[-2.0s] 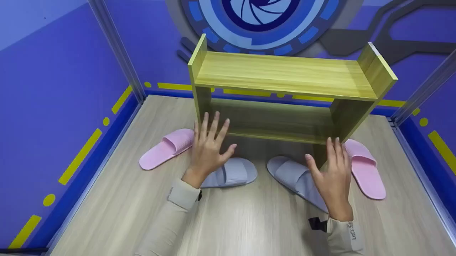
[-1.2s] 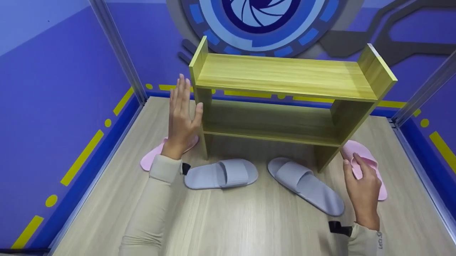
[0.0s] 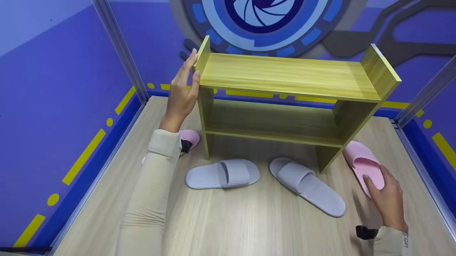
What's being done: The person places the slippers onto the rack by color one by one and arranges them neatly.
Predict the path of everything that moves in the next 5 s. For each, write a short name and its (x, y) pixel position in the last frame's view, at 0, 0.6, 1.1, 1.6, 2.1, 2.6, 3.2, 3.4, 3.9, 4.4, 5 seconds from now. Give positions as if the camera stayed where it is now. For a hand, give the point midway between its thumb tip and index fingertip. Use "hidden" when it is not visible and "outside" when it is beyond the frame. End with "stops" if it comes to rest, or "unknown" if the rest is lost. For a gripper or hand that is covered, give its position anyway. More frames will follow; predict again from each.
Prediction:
pink slipper: (366, 166) (366, 166) (366, 166) (366, 166) (366, 167) (366, 167) (364, 170) (364, 170) (367, 170) (369, 174) (378, 176)
right hand: (375, 173) (376, 179) (375, 184) (373, 189) (373, 189) (377, 188) (379, 189) (380, 189) (386, 190) (390, 194) (405, 193)

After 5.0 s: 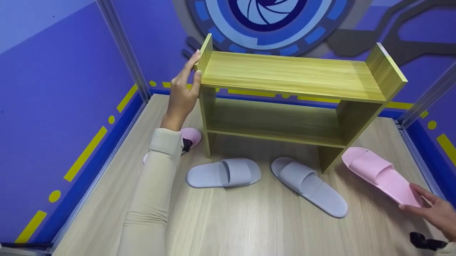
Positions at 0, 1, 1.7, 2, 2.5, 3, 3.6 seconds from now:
pink slipper: (381, 177) (385, 182) (385, 182) (381, 181) (371, 172) (363, 162) hidden
right hand: (408, 194) (414, 194) (413, 195) (411, 194) (402, 185) (396, 176) unknown

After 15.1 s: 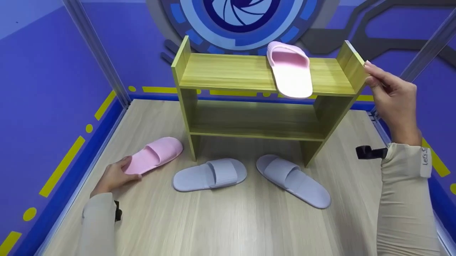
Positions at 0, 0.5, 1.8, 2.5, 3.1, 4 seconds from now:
pink slipper: (153, 156) (150, 159) (155, 159) (166, 164) (181, 157) (198, 143)
left hand: (140, 168) (137, 169) (139, 165) (150, 168) (163, 161) (174, 150)

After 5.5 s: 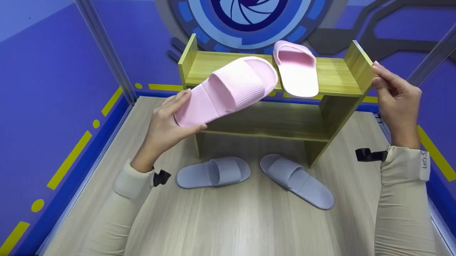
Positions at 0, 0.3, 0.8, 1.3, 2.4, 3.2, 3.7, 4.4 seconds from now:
pink slipper: (225, 92) (226, 83) (232, 76) (234, 76) (230, 77) (232, 74) (238, 76) (246, 73)
left hand: (200, 112) (203, 104) (210, 98) (216, 94) (205, 95) (216, 95) (220, 97) (234, 97)

